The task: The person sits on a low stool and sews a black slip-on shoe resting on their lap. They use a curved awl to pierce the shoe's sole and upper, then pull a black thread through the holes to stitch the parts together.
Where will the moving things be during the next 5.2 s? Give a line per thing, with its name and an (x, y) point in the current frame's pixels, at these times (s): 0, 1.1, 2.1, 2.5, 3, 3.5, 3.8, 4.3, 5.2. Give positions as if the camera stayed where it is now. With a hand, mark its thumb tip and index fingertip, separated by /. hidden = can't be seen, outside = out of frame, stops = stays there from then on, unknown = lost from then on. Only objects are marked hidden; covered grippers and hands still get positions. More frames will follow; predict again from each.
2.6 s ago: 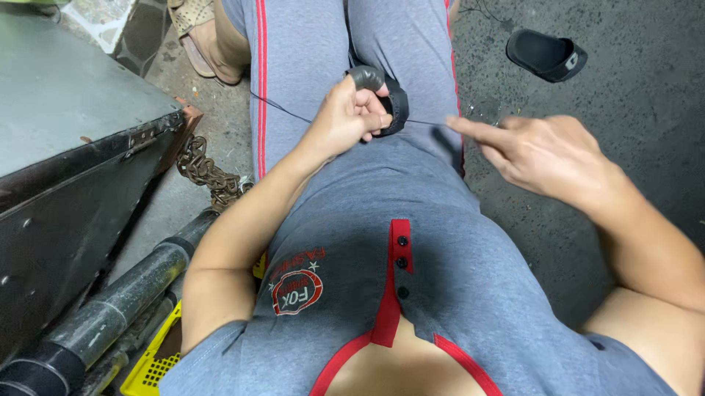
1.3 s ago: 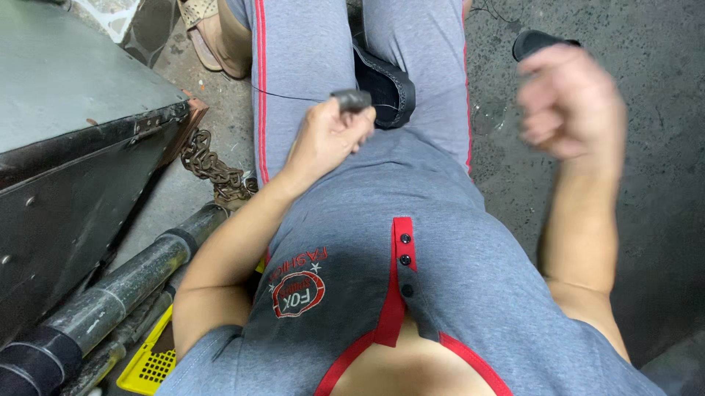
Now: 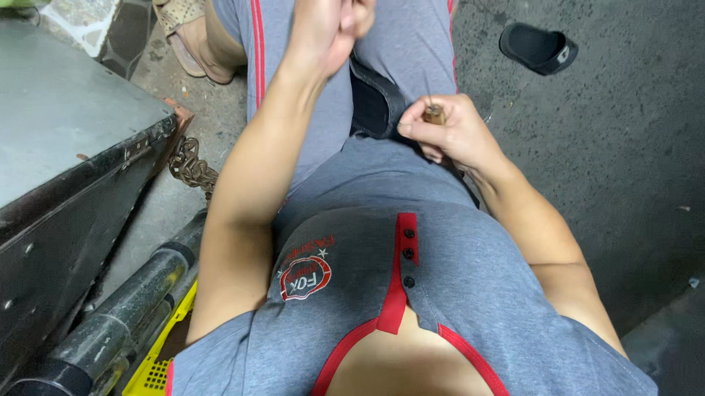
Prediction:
black slip-on shoe: (376, 101) (386, 112) (381, 101) (381, 101) (387, 95) (395, 110) (383, 97) stops
wooden-handled awl: (433, 111) (421, 122) (430, 123) (431, 124) (434, 124) (458, 136) (472, 142) (444, 147) (421, 135)
black thread: hidden (293, 106) (368, 121) (316, 94) (315, 103) (305, 126) (312, 116) stops
left hand: outside (396, 106)/(385, 88) (333, 127)/(345, 89) (378, 140)/(362, 144) (394, 120)/(396, 115) (387, 122)/(394, 110) (379, 130)/(381, 119) (389, 172)/(390, 160) (384, 140)/(385, 140)
right hand: (398, 128)/(407, 129) (436, 140)/(413, 115) (435, 128)/(410, 116) (434, 130)/(413, 122) (436, 131)/(412, 119) (470, 155)/(432, 125) (455, 161)/(447, 129) (414, 145)/(416, 147) (427, 141)/(418, 130)

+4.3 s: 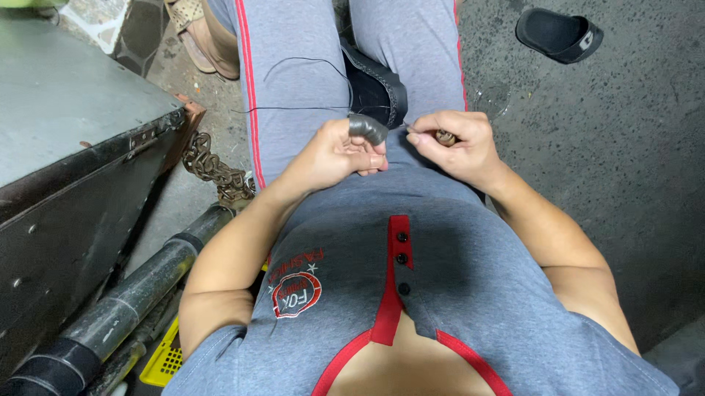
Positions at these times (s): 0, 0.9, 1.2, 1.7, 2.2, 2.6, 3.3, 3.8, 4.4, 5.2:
black slip-on shoe: (376, 86) (376, 86) (376, 86) (376, 86) (376, 86) (376, 86) (376, 86) (376, 86) (389, 100) (388, 103)
wooden-handled awl: (441, 136) (418, 124) (418, 127) (419, 133) (427, 113) (434, 96) (433, 85) (422, 107) (426, 105) (432, 103)
black thread: (314, 108) (311, 109) (311, 109) (313, 108) (443, 95) (370, 90) (379, 80) (310, 97) (277, 101) (277, 101)
left hand: (385, 163)/(386, 150) (380, 130)/(383, 131) (374, 129)/(371, 136) (381, 125)/(375, 133) (379, 121)/(382, 96) (341, 82)/(339, 81) outside (211, 55)/(227, 65) (396, 94)/(369, 81) (405, 90)/(376, 78)
right hand: (410, 134)/(412, 136) (424, 130)/(415, 119) (589, 23)/(578, 29) (414, 145)/(404, 137) outside (411, 102)/(417, 100) (401, 106)/(409, 107) (440, 124)/(415, 93) (445, 124)/(418, 95) (436, 111)/(413, 98)

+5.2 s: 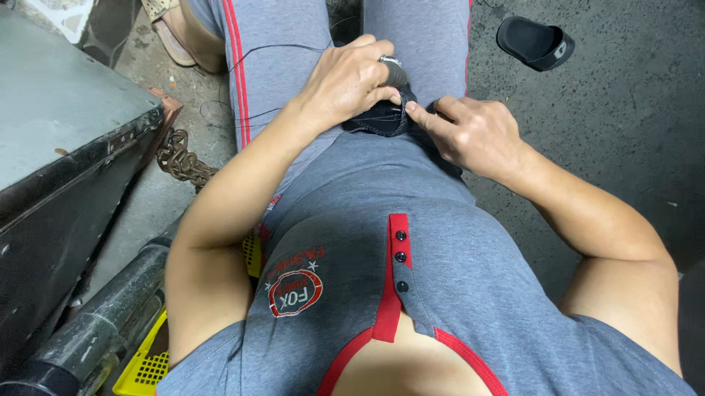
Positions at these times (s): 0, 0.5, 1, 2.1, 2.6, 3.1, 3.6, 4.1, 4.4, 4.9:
black slip-on shoe: (382, 110) (371, 78) (396, 88) stops
wooden-handled awl: (427, 112) (411, 127) (425, 123) (432, 131) (456, 154) (433, 157) (407, 137) (423, 128) (432, 122) (438, 111)
black thread: (270, 110) (270, 110) (282, 122) (283, 126) (297, 100) (280, 106) (280, 104) (428, 121) (315, 67) (384, 92)
left hand: (400, 98)/(371, 84) (400, 112)/(394, 82) (369, 140)/(353, 141) (376, 133)/(384, 110) (385, 113)/(383, 92) (407, 135)/(395, 143) (385, 124)/(383, 136) (385, 127)/(382, 95) (385, 131)/(385, 132) outside/(394, 14)
right hand: (431, 121)/(409, 107) (419, 143)/(409, 122) (420, 132)/(407, 119) (427, 139)/(403, 121) (452, 172)/(443, 137) (399, 155)/(402, 152) (412, 148)/(401, 137) (543, 74)/(538, 58) (408, 123)/(418, 119) (404, 125)/(409, 128)

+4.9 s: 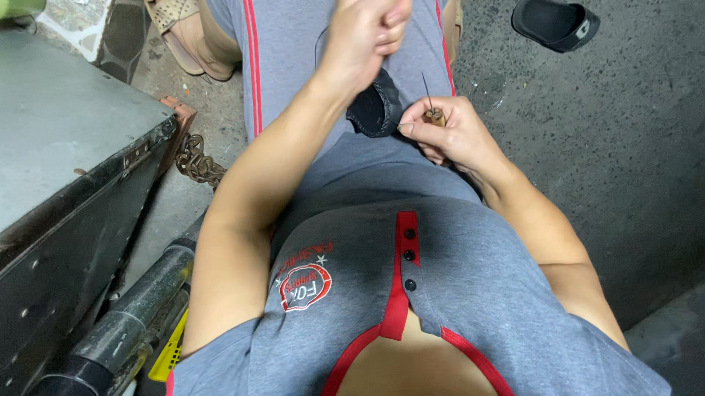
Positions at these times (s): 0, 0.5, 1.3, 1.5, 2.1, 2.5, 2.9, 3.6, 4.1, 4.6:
black slip-on shoe: (374, 101) (374, 101) (370, 100) (378, 105) (374, 106) (363, 95) (363, 95) (374, 102) (365, 117) (365, 117)
wooden-handled awl: (433, 112) (448, 112) (419, 122) (421, 121) (414, 124) (413, 136) (417, 132) (434, 133) (446, 151) (428, 145)
black thread: (380, 93) (404, 119) (266, 100) (266, 100) (266, 100) (275, 114) (272, 128) (278, 122) stops
left hand: outside/(383, 15) (417, 72)/(415, 81) (373, 98)/(362, 78) (394, 109)/(359, 95) (392, 108)/(368, 88) (359, 143)/(345, 151) (377, 148)/(387, 137) (385, 130)/(382, 110) (368, 107)/(369, 107) (390, 138)/(386, 144)
right hand: (399, 127)/(404, 130) (412, 128)/(417, 126) (435, 139)/(409, 112) (433, 141)/(410, 114) (407, 136)/(398, 117) (409, 147)/(395, 134) (412, 137)/(395, 128) (427, 147)/(404, 120) (446, 169)/(437, 130) (395, 148)/(403, 147)

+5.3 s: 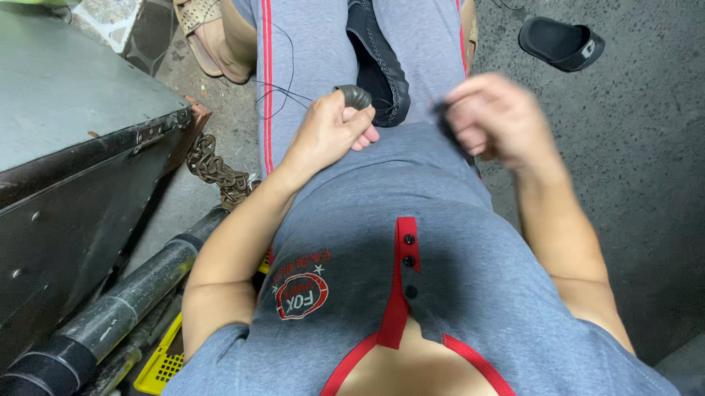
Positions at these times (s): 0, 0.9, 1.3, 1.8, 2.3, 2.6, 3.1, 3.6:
wooden-handled awl: hidden hidden hidden (428, 126) (431, 114) (433, 106) (430, 93) (433, 92)
black thread: (289, 93) (288, 95) (288, 96) (287, 96) (431, 93) (416, 96) (429, 68) (438, 60)
left hand: (372, 112)/(375, 116) (378, 114)/(382, 118) (383, 114)/(386, 118) (384, 115)/(388, 120) (380, 115)/(370, 111) (381, 116)/(379, 123) outside outside
right hand: (465, 103)/(451, 91) (443, 119)/(433, 113) (441, 119)/(430, 111) (425, 130)/(415, 128) (555, 38)/(554, 29) (410, 115)/(412, 112) (399, 110)/(407, 113) (402, 110)/(410, 109)

